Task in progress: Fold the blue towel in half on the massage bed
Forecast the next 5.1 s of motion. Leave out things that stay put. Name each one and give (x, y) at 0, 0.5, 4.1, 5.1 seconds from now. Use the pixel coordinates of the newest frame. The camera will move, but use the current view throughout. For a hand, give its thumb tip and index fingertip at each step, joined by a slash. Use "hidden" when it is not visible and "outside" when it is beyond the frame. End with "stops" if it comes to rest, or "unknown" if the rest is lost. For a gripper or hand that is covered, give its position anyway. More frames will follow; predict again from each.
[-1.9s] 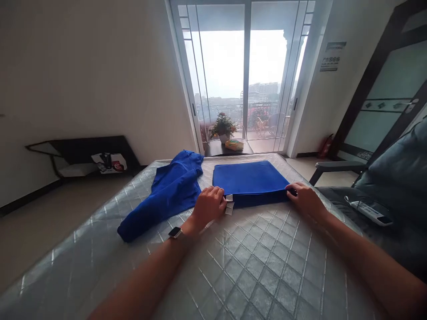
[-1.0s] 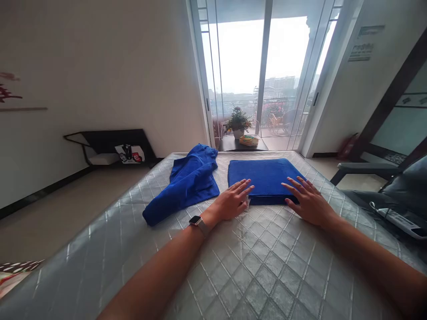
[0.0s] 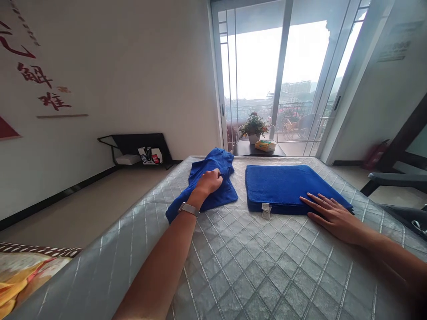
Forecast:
blue towel: (202, 188) (183, 176) hidden outside
left hand: (220, 177)/(220, 177) (162, 136)/(161, 134) outside (145, 230)/(155, 223)

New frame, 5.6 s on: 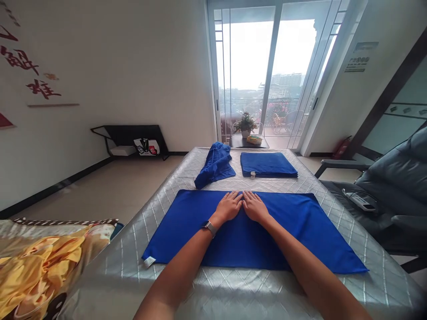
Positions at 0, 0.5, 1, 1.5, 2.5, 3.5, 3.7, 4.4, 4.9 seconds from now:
left hand: (244, 202)/(245, 195) (191, 197)/(188, 190) (192, 197)/(188, 189) unknown
right hand: (243, 201)/(242, 193) (300, 201)/(303, 194) (307, 200)/(311, 194) (242, 202)/(246, 194) (301, 202)/(305, 196) (290, 197)/(294, 189) (246, 200)/(248, 191) (294, 202)/(298, 195) (297, 202)/(300, 195)

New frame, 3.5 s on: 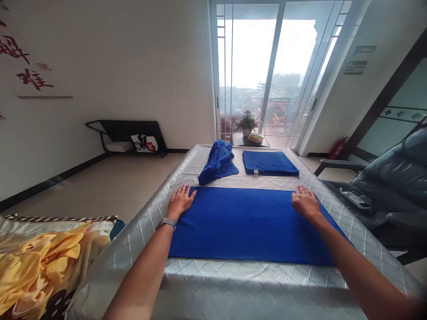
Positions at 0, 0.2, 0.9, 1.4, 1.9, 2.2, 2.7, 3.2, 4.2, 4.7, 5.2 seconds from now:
left hand: (195, 191)/(189, 185) (195, 191)/(189, 184) (194, 191)/(188, 185) (244, 193)/(238, 187) (223, 195)/(218, 187) (195, 191)/(188, 185) (195, 190)/(189, 184) (206, 189)/(203, 182) (193, 202)/(186, 194) (201, 201)/(196, 191) (240, 225)/(233, 210)
right hand: (292, 194)/(296, 186) (250, 196)/(252, 188) (296, 199)/(299, 192) (299, 199)/(302, 192) (298, 199)/(302, 192) (298, 199)/(302, 192) (259, 195)/(260, 187) (247, 198)/(248, 189) (249, 198)/(249, 189) (251, 221)/(253, 208) (253, 220)/(254, 207)

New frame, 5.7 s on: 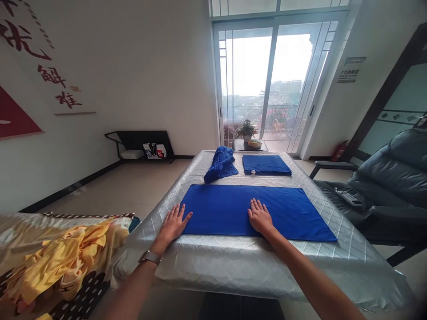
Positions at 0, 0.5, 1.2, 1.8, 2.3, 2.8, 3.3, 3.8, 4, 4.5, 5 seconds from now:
right hand: (250, 211)/(252, 201) (256, 217)/(258, 206) (256, 217)/(258, 206) (253, 217)/(255, 206) (316, 224)/(320, 215) (246, 208)/(248, 199) (299, 208)/(303, 201) (300, 208)/(304, 201) (300, 208)/(304, 202) (283, 200)/(285, 193) (249, 193)/(251, 187)

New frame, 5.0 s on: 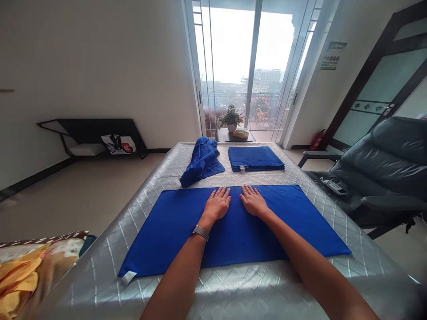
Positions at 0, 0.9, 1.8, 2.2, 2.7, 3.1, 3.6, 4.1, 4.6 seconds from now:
right hand: (241, 196)/(241, 187) (234, 196)/(235, 187) (275, 190)/(276, 182) (256, 206)/(257, 195) (298, 202)/(298, 191) (233, 197)/(235, 188) (288, 194)/(289, 186) (247, 206)/(248, 193) (282, 210)/(283, 199)

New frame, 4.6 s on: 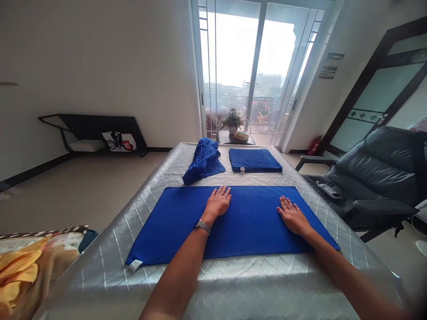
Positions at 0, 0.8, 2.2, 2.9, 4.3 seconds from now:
left hand: (230, 196)/(230, 188) (230, 196)/(230, 188) (232, 195)/(230, 187) (202, 192)/(199, 185) (193, 193)/(190, 186)
right hand: (278, 209)/(280, 199) (232, 195)/(234, 187) (236, 195)/(237, 187) stops

